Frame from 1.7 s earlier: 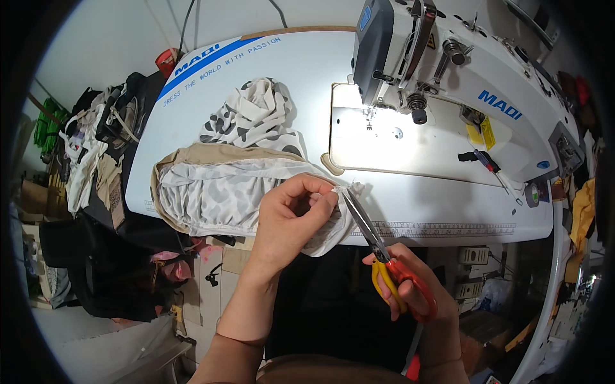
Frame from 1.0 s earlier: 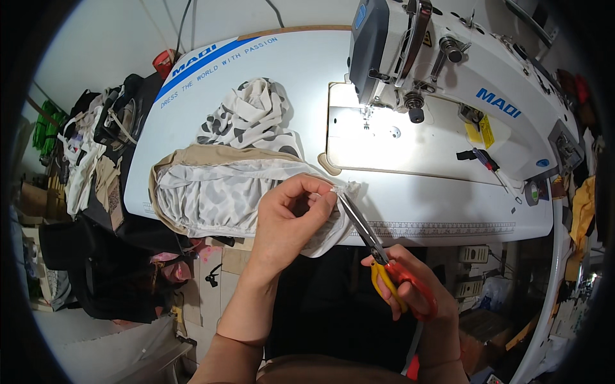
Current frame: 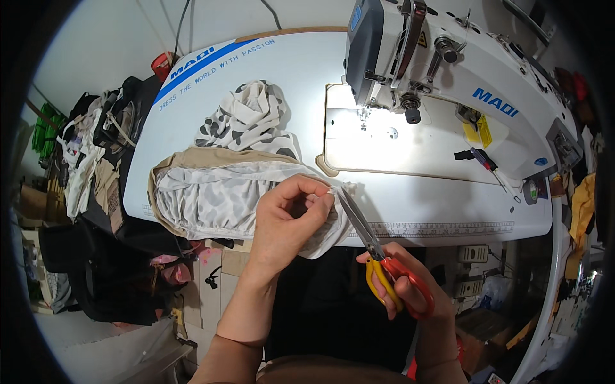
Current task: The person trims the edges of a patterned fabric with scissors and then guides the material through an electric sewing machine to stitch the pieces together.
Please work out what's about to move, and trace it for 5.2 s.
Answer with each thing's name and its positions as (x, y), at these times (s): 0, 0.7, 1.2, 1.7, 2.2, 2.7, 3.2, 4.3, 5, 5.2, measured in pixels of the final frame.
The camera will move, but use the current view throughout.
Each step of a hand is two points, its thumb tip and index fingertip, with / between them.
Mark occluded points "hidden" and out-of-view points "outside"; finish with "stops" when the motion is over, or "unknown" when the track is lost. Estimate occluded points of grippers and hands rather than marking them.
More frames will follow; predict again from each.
scissors with red and yellow handles: (376, 252) (410, 229) (479, 166) (482, 172) stops
white and gray patterned fabric with beige trim: (242, 189) (242, 189) (241, 189) (229, 183) (234, 182) (236, 184) (227, 187) (219, 185) stops
left hand: (329, 199)/(327, 197) (329, 209)/(326, 207) (319, 220)/(315, 215) (304, 212)/(303, 206) (309, 195)/(305, 190) (307, 207)/(311, 197) (270, 197)/(282, 190) (247, 186)/(262, 194) (278, 200)/(271, 201) (277, 197)/(272, 199)
right hand: (398, 279)/(363, 257) (393, 270)/(407, 230) (461, 197)/(468, 176) (324, 208)/(330, 198) (335, 188)/(341, 184) (310, 229)/(313, 194) (307, 209)/(312, 190) (309, 189)/(310, 188) (313, 185)/(314, 185) (315, 183)/(318, 182)

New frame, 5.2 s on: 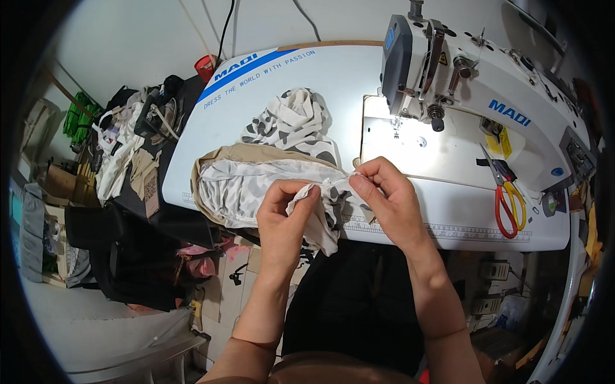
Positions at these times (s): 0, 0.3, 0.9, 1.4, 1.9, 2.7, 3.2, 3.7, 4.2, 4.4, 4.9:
white and gray patterned fabric with beige trim: (266, 179) (267, 180) (272, 180) (285, 182) stops
left hand: (315, 192)/(310, 194) (319, 192)/(322, 193) (329, 209)/(330, 202) (358, 239)/(358, 217) (342, 229)/(339, 225) (336, 237)/(335, 233) (339, 232)/(335, 230) (336, 226)/(335, 230) (341, 228)/(339, 227) stops
right hand: (350, 181)/(353, 181) (355, 179)/(360, 179) (366, 189)/(372, 183) (369, 219)/(360, 221) (353, 236)/(358, 230) (352, 239)/(356, 239) (350, 243)/(357, 237) (346, 237)/(352, 229) (350, 231)/(357, 226) (349, 231)/(353, 229) (358, 223)/(355, 228)

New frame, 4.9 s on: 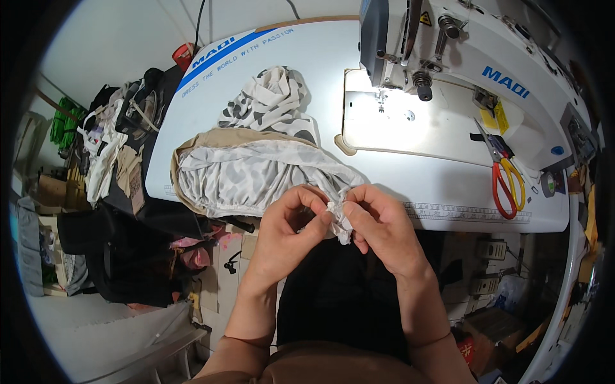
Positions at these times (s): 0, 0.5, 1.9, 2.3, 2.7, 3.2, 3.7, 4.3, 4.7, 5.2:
scissors with red and yellow handles: (496, 156) (496, 156) (401, 246) (398, 244) (398, 244) (397, 244) (395, 241) (410, 235) (393, 242) (393, 241)
left hand: (329, 213)/(321, 212) (337, 197)/(332, 198) (343, 188)/(343, 186) (344, 188)/(345, 187) (345, 188)/(345, 189) (347, 188)/(344, 190) (347, 192)/(342, 191) (337, 189)/(333, 186) (339, 190)/(335, 186) (342, 191)/(339, 187)
right hand: (343, 205)/(340, 211) (478, 176)/(484, 164) (399, 284)/(410, 272) (407, 277)/(405, 273) (407, 277)/(404, 272) (403, 274)/(402, 272) (397, 271)/(402, 269) (408, 264)/(413, 266) (396, 276)/(403, 274) (394, 271)/(403, 271)

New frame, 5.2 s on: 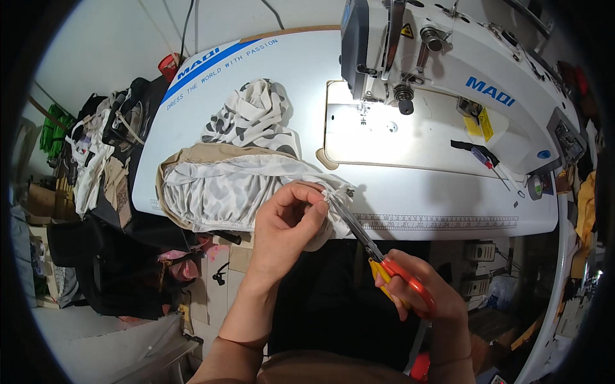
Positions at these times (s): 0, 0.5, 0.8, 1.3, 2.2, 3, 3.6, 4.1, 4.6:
scissors with red and yellow handles: (376, 253) (383, 250) (382, 250) (377, 252) (403, 230) (375, 228) (398, 216) (467, 164) (470, 169)
left hand: (324, 206)/(321, 202) (324, 206)/(320, 203) (324, 206)/(318, 202) (318, 201)/(314, 201) (319, 212)/(315, 207) (310, 210)/(309, 203) (310, 208)/(307, 206) (297, 215)/(294, 208) (294, 216)/(289, 212)
right hand: (379, 283)/(387, 282) (378, 289)/(391, 276) (381, 287)/(391, 275) (388, 284)/(388, 281) (412, 260)/(434, 223) (387, 260)/(407, 224) (393, 249)/(418, 214) (442, 194)/(453, 181) (313, 218)/(320, 210)

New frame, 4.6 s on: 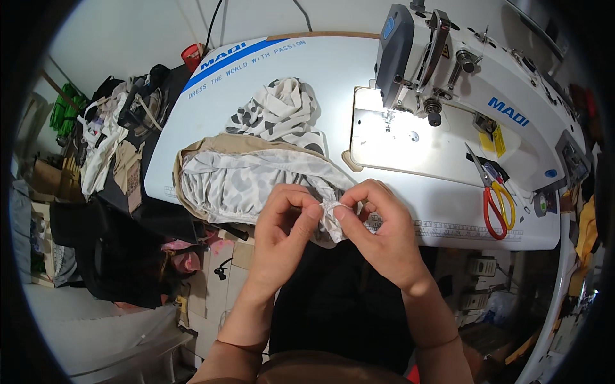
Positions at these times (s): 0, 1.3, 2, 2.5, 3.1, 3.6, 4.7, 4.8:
scissors with red and yellow handles: (486, 180) (486, 180) (486, 180) (486, 180) (487, 181) (486, 191) (390, 264) (391, 264)
left hand: (320, 213)/(314, 208) (336, 215)/(329, 217) (327, 212)/(321, 213) (331, 210)/(328, 214) (328, 201)/(327, 203) (332, 206)/(329, 205) (341, 207)/(339, 205) (342, 207)/(339, 205)
right hand: (338, 216)/(346, 209) (349, 204)/(353, 202) (345, 208)/(353, 203) (346, 205)/(349, 205) (499, 219)/(502, 209) (495, 231)/(507, 219) (394, 293)/(397, 302) (393, 295)/(397, 303)

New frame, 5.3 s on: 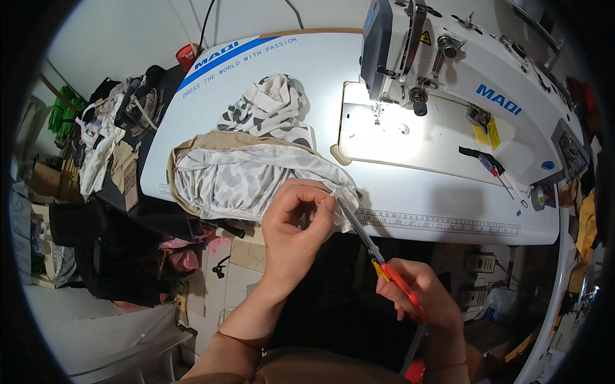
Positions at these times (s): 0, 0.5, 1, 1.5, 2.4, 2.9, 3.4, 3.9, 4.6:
scissors with red and yellow handles: (377, 255) (376, 256) (375, 256) (375, 254) (493, 180) stops
left hand: (332, 202)/(326, 203) (326, 202)/(324, 203) (328, 205)/(325, 206) (330, 210)/(325, 210) (303, 207)/(299, 206) (298, 209)/(294, 208) (245, 203)/(249, 210) (246, 204)/(251, 208) (283, 224)/(265, 220)
right hand: (375, 284)/(382, 291) (375, 285)/(382, 293) (374, 284)/(383, 293) (373, 287)/(384, 289) (413, 210)/(418, 191) (317, 201)/(323, 200) (337, 226)/(350, 194) (353, 172)/(353, 160) (350, 199)/(351, 187)

